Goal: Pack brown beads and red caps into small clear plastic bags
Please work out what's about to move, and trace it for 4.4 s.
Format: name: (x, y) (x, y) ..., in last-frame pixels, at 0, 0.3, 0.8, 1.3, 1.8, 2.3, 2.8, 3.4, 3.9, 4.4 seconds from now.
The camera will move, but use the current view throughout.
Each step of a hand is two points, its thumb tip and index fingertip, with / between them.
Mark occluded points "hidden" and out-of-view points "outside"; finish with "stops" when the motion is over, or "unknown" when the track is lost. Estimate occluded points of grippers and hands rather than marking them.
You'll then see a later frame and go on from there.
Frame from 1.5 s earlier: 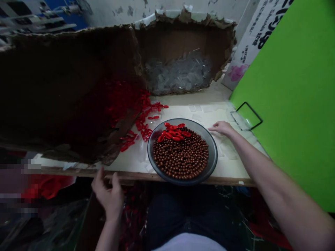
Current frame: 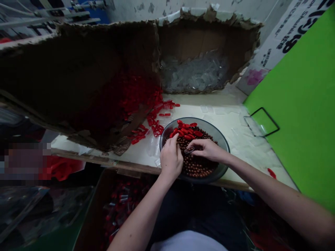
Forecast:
small clear plastic container: (189, 149) (198, 142) (199, 146) (197, 148) (197, 142) (183, 139) (184, 140) (191, 144) stops
left hand: (177, 145)/(180, 134) (182, 146)/(182, 134) (199, 152)/(198, 141) (194, 153)/(195, 142) (196, 151)/(193, 137) (182, 141)/(180, 139) (184, 140)/(182, 136) (193, 143)/(191, 139) stops
right hand: (191, 153)/(188, 151) (199, 148)/(196, 142) (208, 147)/(201, 137) (206, 151)/(207, 146) (205, 157)/(203, 157) (199, 134)/(198, 130) (197, 137)/(198, 136) (199, 137)/(193, 131) (198, 139)/(195, 133) (199, 142)/(193, 134)

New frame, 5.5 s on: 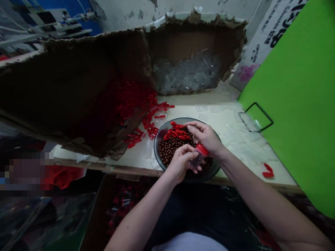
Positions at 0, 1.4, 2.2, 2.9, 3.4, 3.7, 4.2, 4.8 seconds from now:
small clear plastic container: hidden (228, 145) (182, 151) (189, 144) (190, 148) (180, 140) (168, 133) (176, 135)
red plastic cap: hidden hidden hidden hidden hidden hidden (184, 138) (189, 129)
right hand: (189, 127)/(185, 127) (225, 144)/(228, 144) (185, 153)/(181, 151) (190, 150)/(189, 139) (195, 150)/(192, 142) (196, 147)/(196, 145) (185, 140)/(186, 136) (191, 136)/(186, 124)

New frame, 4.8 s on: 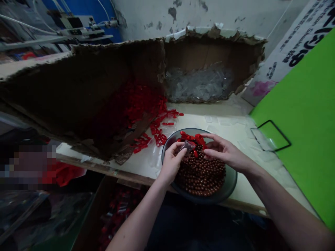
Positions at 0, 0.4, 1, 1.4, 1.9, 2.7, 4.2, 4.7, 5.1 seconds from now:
small clear plastic container: (187, 147) (190, 149) (192, 151) (191, 152) (189, 154) (194, 160) (185, 173) (112, 198) hidden
red plastic cap: (202, 142) (195, 144) (196, 147) (194, 147) (193, 146) (199, 154) (179, 174) (106, 198) hidden
left hand: (186, 149)/(186, 145) (189, 150)/(189, 146) (190, 151)/(190, 148) (191, 153)/(190, 150) (192, 153)/(191, 150) (197, 158)/(198, 155) (188, 149)/(197, 160) (114, 181)/(119, 185) unknown
right hand: (204, 151)/(198, 137) (205, 152)/(196, 139) (207, 154)/(196, 145) (203, 151)/(195, 145) (200, 153)/(194, 145) (203, 142)/(195, 141) unknown

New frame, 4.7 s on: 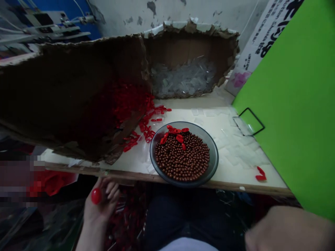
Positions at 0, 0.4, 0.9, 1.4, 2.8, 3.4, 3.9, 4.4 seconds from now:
small clear plastic container: hidden hidden (218, 140) (211, 133) (183, 148) (181, 145) (173, 146) (178, 148)
red plastic cap: hidden hidden hidden hidden hidden hidden (186, 135) (183, 143)

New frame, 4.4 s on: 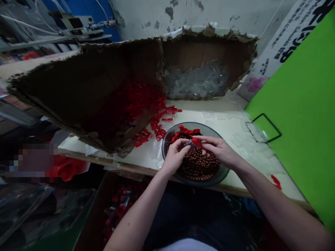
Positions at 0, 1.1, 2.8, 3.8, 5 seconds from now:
small clear plastic container: (192, 146) (195, 153) hidden hidden hidden
small clear plastic container: hidden hidden (226, 147) (193, 147) (191, 144)
left hand: (192, 146)/(191, 143) (197, 149)/(199, 147) (126, 172)/(118, 167) (180, 151)/(185, 140) (192, 150)/(192, 141)
right hand: (202, 145)/(193, 138) (205, 135)/(196, 132) (228, 152)/(224, 146) (195, 150)/(194, 144) (200, 146)/(197, 146)

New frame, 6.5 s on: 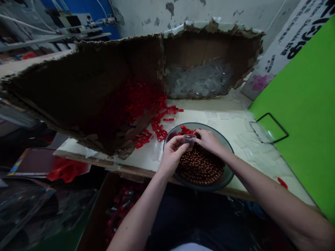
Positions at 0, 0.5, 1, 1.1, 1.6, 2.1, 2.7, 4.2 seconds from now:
small clear plastic container: (188, 141) (184, 140) (186, 141) (185, 142) (193, 146) (194, 149) (192, 146) (207, 165)
red plastic cap: hidden (198, 142) (193, 150) (194, 147) (198, 140) (199, 144) (196, 141) (214, 165)
left hand: (188, 143)/(187, 138) (184, 143)/(182, 138) (186, 145)/(184, 139) (188, 147)/(185, 139) (195, 151)/(194, 143) (196, 152)/(198, 145) (194, 144)/(194, 144) (209, 152)/(204, 167)
right hand: (192, 139)/(193, 138) (200, 142)/(197, 144) (194, 154)/(192, 152) (195, 151)/(193, 149) (201, 144)/(195, 140) (202, 149)/(197, 146) (200, 144)/(194, 135) (223, 130)/(203, 129)

